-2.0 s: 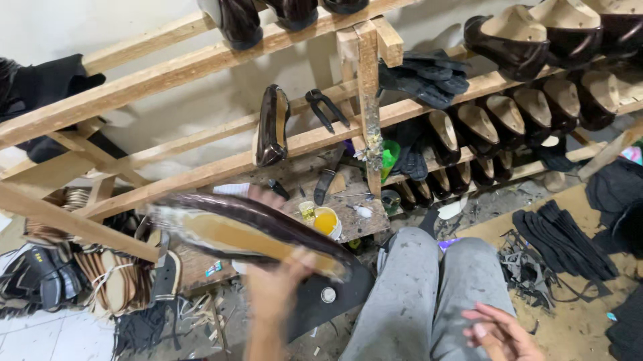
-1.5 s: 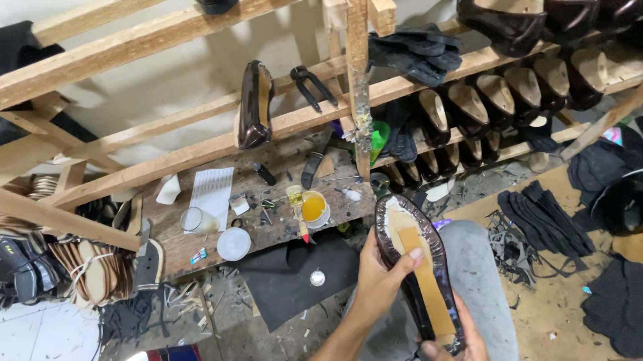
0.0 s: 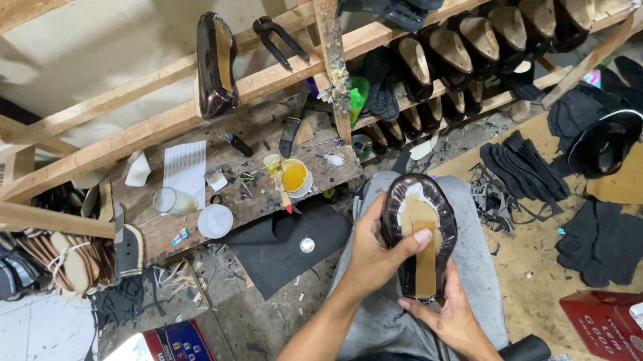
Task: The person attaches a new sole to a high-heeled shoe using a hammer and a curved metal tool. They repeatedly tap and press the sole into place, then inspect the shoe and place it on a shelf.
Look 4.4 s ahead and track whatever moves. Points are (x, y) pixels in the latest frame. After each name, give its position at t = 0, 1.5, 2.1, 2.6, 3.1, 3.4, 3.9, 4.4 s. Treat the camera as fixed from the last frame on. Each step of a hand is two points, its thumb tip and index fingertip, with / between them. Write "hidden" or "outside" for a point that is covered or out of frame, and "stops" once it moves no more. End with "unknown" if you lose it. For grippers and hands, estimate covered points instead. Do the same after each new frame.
glossy dark brown shoe on a wooden last: (420, 237) (444, 257) (439, 259) (438, 260) (436, 265) (423, 255) (431, 248) (424, 244)
hammer with curved metal head and black handle: (514, 355) (546, 196) (507, 238) (506, 243) (473, 247) (469, 340) hidden hidden
left hand: (428, 233)/(418, 201) (457, 233)/(457, 209) (451, 230)/(451, 205) (452, 229)/(452, 205) (446, 230)/(452, 206) (430, 225)/(431, 203) (426, 212)/(433, 205) (420, 211)/(427, 203)
right hand: (406, 303)/(440, 248) (538, 210)/(520, 217) (486, 245)/(488, 237) (482, 255)/(484, 264) (467, 260)/(473, 249) (494, 345)/(481, 335) (410, 57)/(412, 49) (374, 20)/(376, 3)

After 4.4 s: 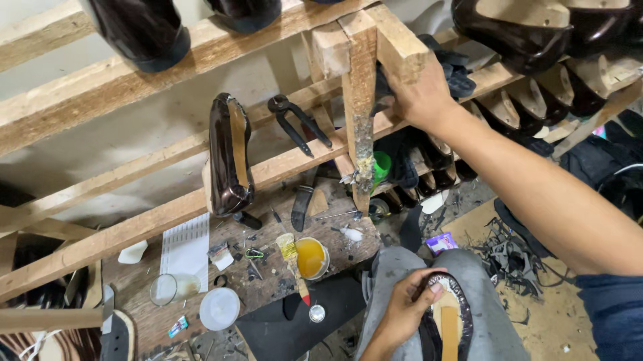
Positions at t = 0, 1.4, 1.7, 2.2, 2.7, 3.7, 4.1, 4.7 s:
glossy dark brown shoe on a wooden last: (445, 321) (441, 312) (436, 311) (440, 312) (440, 316) (389, 305) (394, 287) (387, 289)
black rubber sole: hidden (456, 335) (456, 335) (456, 334) (455, 341) (395, 306) (397, 284) (398, 273)
left hand: (438, 284)/(444, 272) (459, 309)/(449, 260) (460, 298)/(450, 260) (459, 296)/(450, 262) (454, 298)/(450, 269) (369, 259)/(372, 242) (368, 229)/(371, 219) (368, 218)/(370, 213)
right hand: (383, 90)/(387, 75) (460, 318)/(456, 310) (459, 317)/(457, 312) (458, 316)/(456, 311) (452, 319)/(449, 314) (410, 322)/(422, 342) (416, 291)/(415, 307) (416, 276)/(410, 289)

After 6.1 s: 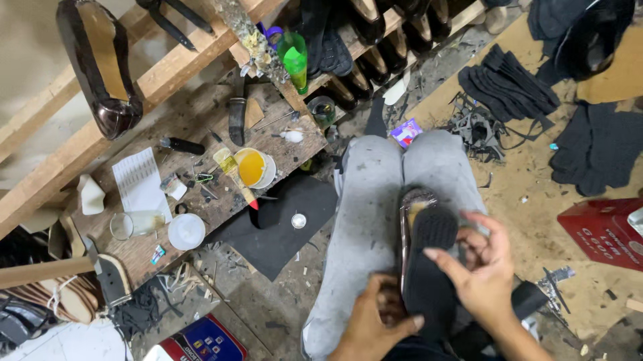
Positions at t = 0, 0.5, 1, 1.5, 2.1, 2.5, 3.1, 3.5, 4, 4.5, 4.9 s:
glossy dark brown shoe on a wooden last: (414, 246) (409, 245) (412, 249) (413, 242) (418, 257) (415, 274) (414, 271) (433, 242) (414, 213) (383, 190) (379, 193)
black rubber sole: (434, 273) (420, 283) (418, 278) (416, 270) (419, 291) (417, 306) (414, 303) (439, 272) (416, 243) (387, 211) (382, 215)
left hand: (418, 315)/(395, 279) (406, 266)/(396, 243) (403, 264)/(393, 244) (406, 257)/(383, 237) (427, 279)/(416, 220) (424, 298)/(422, 252) (418, 309)/(395, 236) (409, 293)/(386, 237) (368, 257)/(351, 209) (355, 232)/(346, 191) (353, 235)/(346, 200)
right hand: (432, 251)/(468, 213) (427, 270)/(442, 239) (422, 264)/(436, 237) (421, 260)/(443, 200) (432, 301)/(440, 212) (427, 298)/(415, 237) (426, 291)/(409, 238) (541, 284)/(477, 188) (441, 262)/(469, 168) (369, 229)/(367, 208) (366, 227)/(367, 220)

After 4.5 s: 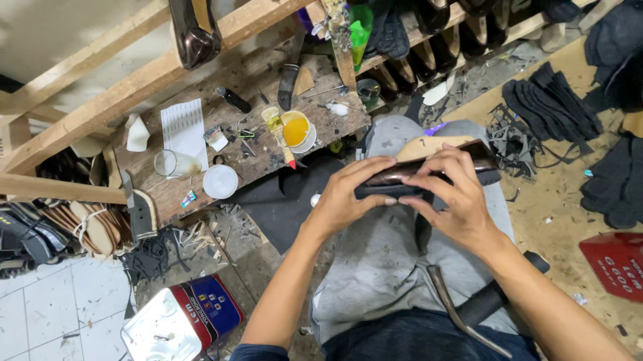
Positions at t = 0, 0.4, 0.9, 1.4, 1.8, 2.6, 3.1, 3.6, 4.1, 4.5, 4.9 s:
glossy dark brown shoe on a wooden last: (427, 166) (425, 167) (423, 169) (432, 168) (418, 171) (441, 171) (444, 170) (452, 166) (441, 168) (435, 172) (430, 171)
black rubber sole: (427, 188) (423, 189) (424, 192) (431, 192) (417, 189) (439, 190) (444, 186) (449, 184) (442, 185) (435, 188) (426, 191)
left hand: (390, 205)/(390, 163) (390, 204)/(391, 169) (389, 196)/(390, 172) (408, 198)/(408, 171) (397, 189)/(395, 167) (451, 193)/(439, 181) (456, 189)/(447, 173) (439, 192)/(435, 177) (434, 191)/(429, 182) (426, 193)/(417, 166) (402, 191)/(403, 163)
right hand: (404, 203)/(409, 180) (404, 199)/(409, 190) (400, 195)/(420, 176) (422, 198)/(430, 185) (422, 203)/(438, 158) (471, 196)/(482, 177) (476, 195)/(475, 162) (476, 188)/(481, 156) (453, 187)/(466, 166) (441, 198)/(445, 161) (439, 193)/(440, 164)

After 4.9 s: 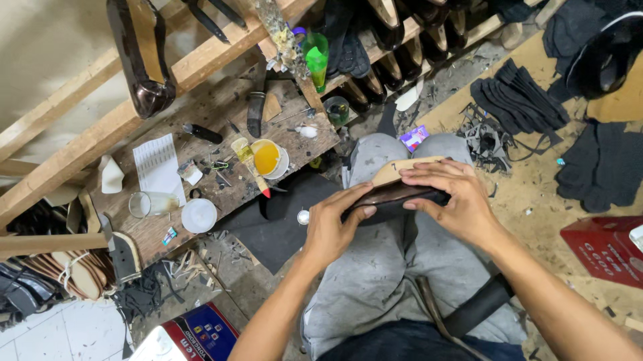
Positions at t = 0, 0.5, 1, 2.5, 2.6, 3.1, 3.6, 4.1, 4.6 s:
black rubber sole: (395, 208) (400, 206) (409, 186) (392, 199) (391, 198) (405, 197) (405, 196) (406, 198) (401, 206)
left hand: (372, 210)/(369, 182) (351, 208)/(357, 187) (459, 188)/(456, 137) (383, 200)/(362, 177) (383, 198)/(361, 177) (388, 200)/(378, 171) (415, 196)/(405, 169) (428, 199)/(427, 165) (445, 202)/(446, 167)
right hand: (409, 207)/(405, 180) (443, 210)/(427, 172) (524, 173)/(523, 151) (399, 200)/(404, 186) (399, 200)/(405, 187) (424, 201)/(432, 182) (430, 199)/(443, 175) (444, 199)/(454, 182) (456, 197)/(460, 186)

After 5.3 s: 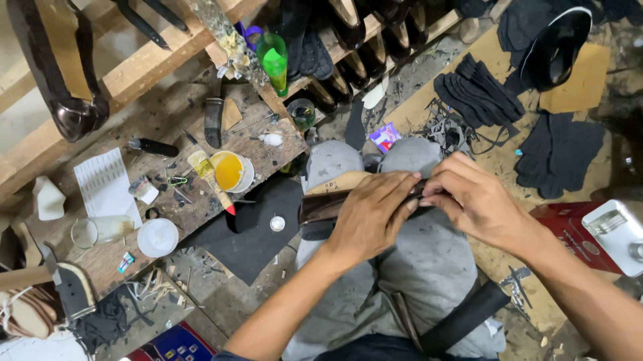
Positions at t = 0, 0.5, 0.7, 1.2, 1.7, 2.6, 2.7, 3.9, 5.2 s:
glossy dark brown shoe on a wooden last: (367, 199) (371, 202) (371, 202) (367, 200) (421, 175) (364, 164) (363, 173) (367, 289) (388, 290)
hammer with curved metal head and black handle: (449, 331) (449, 331) (449, 331) (449, 331) (449, 331) (449, 331) (449, 331) (492, 324) (479, 301)
black rubber sole: (370, 217) (374, 220) (374, 219) (372, 217) (426, 191) (362, 168) (362, 170) (388, 287) (408, 287)
left hand: (416, 205)/(417, 175) (418, 210)/(414, 179) (417, 213)/(413, 182) (417, 211)/(409, 173) (424, 201)/(416, 150) (286, 123)/(307, 121) (286, 131)/(304, 115) (361, 272)/(375, 251) (383, 273)/(388, 253)
right hand: (429, 205)/(429, 194) (429, 207)/(425, 179) (428, 210)/(425, 185) (426, 192)/(419, 175) (424, 201)/(427, 141) (382, 230)/(385, 151) (379, 240)/(380, 185) (474, 330)/(467, 293) (437, 291)/(437, 276)

